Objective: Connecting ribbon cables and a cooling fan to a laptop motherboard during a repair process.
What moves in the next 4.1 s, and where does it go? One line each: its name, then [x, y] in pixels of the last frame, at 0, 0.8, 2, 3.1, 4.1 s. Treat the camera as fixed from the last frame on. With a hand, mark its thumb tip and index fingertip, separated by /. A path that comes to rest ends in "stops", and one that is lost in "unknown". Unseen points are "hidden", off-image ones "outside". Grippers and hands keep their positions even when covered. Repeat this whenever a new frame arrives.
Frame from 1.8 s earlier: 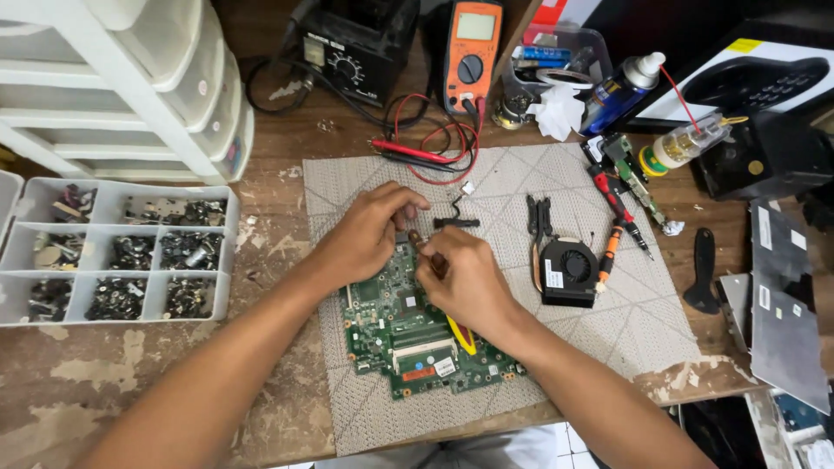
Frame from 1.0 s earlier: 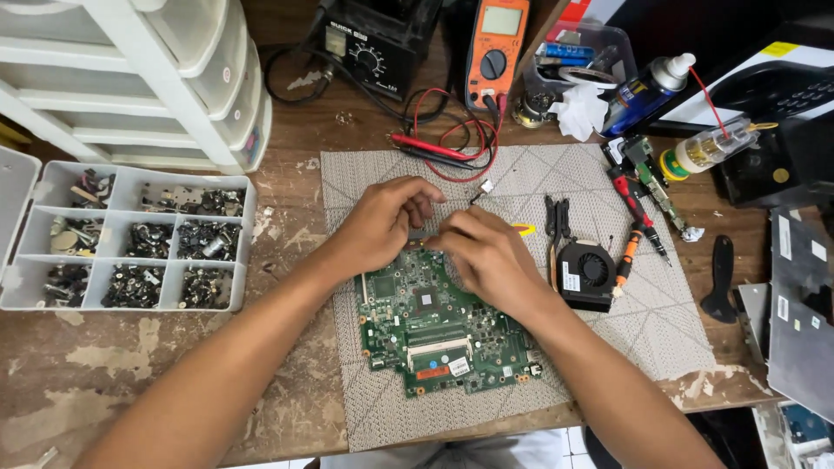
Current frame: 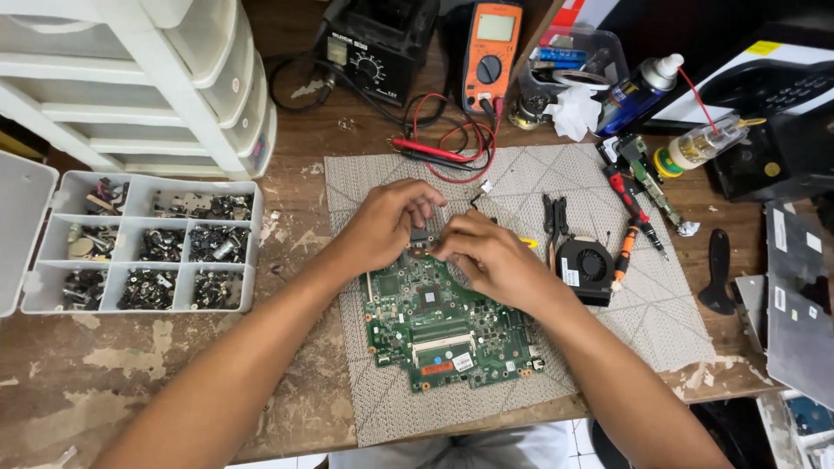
yellow and red toothbrush: [480, 245] [510, 237] [494, 254] [476, 267] [479, 268]
left hand: [406, 209]/[441, 207] [404, 217]/[438, 200] [433, 239]/[440, 235] stops
right hand: [458, 258]/[438, 266] [481, 245]/[472, 242] [468, 265]/[456, 264] [450, 283]/[439, 288] [448, 277]/[444, 282]

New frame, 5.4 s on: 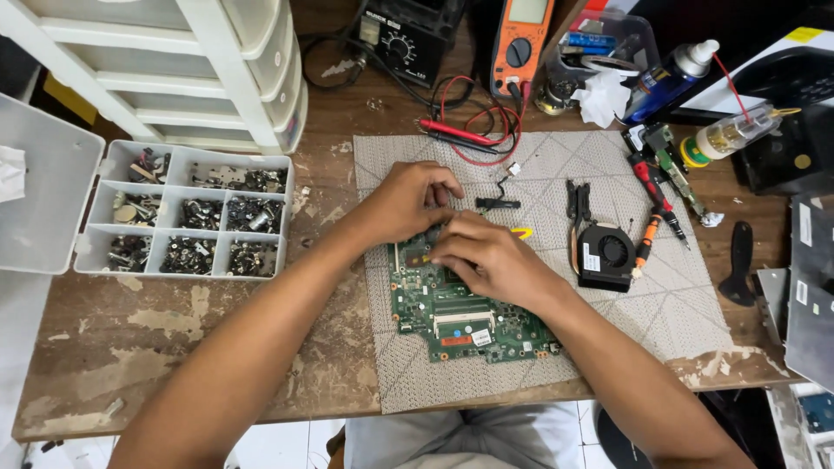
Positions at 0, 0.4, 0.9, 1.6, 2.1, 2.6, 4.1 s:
yellow and red toothbrush: [469, 248] [481, 253] [479, 264] [489, 254] [487, 262] [490, 257] [544, 223]
left hand: [456, 218]/[461, 198] [456, 218]/[462, 201] [459, 217]/[461, 200] [460, 221]/[462, 206] [456, 218]/[461, 204] [457, 219]/[461, 205] [460, 222]/[458, 218]
right hand: [441, 261]/[433, 265] [458, 272]/[448, 274] [457, 281]/[446, 281] [457, 273]/[449, 273] [458, 276]/[446, 276] [461, 268]/[450, 267] [511, 218]/[506, 214]

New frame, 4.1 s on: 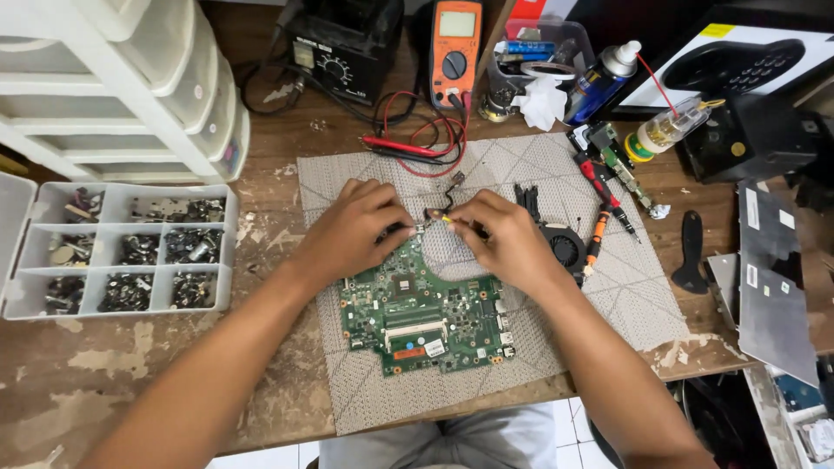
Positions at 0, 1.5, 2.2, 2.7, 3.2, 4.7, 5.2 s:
yellow and red toothbrush: [480, 231] [517, 297] stops
black cooling fan with heatsink: [562, 248] [537, 256] [546, 248] [552, 239] [497, 257] [449, 259] [447, 258]
left hand: [407, 235]/[405, 231] [519, 294]/[517, 251] [534, 283]/[544, 223] [539, 262]/[527, 196] [416, 215]/[412, 176] [408, 299]/[409, 266] [401, 300]/[403, 277]
right hand: [455, 227]/[449, 223] [557, 223]/[558, 213] [565, 212]/[559, 215] [564, 204]/[556, 207] [490, 214]/[481, 220] [440, 271]/[427, 229] [434, 265]/[426, 229]

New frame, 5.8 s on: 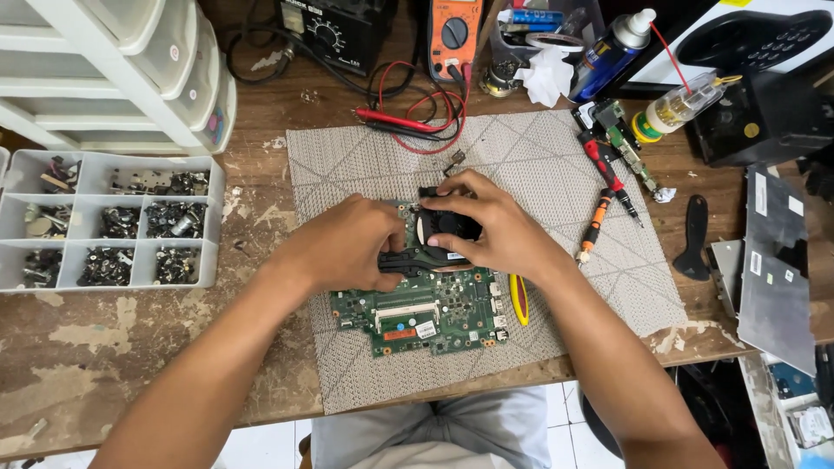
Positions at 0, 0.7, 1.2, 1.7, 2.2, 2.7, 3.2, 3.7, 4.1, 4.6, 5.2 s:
left hand: [391, 280]/[395, 256] [395, 277]/[394, 257] [397, 276]/[395, 257] [394, 277]/[395, 257] [394, 279]/[392, 261] [397, 277]/[394, 261] [395, 280]/[392, 260] [407, 249]/[415, 239] [407, 223]/[415, 215] stops
right hand: [432, 240]/[424, 208] [442, 235]/[437, 203] [448, 232]/[440, 202] [446, 234]/[439, 207] [450, 228]/[453, 224] [454, 217]/[465, 234] [465, 206]/[461, 204] [457, 250]/[448, 205] [455, 249]/[447, 200] [455, 245]/[445, 206] [426, 215]/[421, 209]

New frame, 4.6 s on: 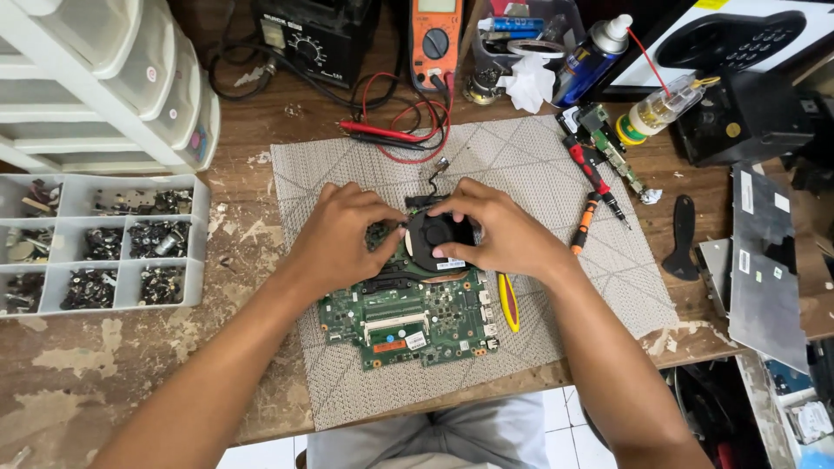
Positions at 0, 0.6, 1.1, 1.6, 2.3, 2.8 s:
yellow and red toothbrush: [506, 285] [506, 285] [506, 285] [506, 285] [494, 236] [464, 222]
right hand: [442, 254]/[431, 216] [413, 225]/[407, 219] [418, 224]/[414, 219] [451, 209]/[468, 211] [478, 237]/[480, 235] [434, 213]/[437, 225]

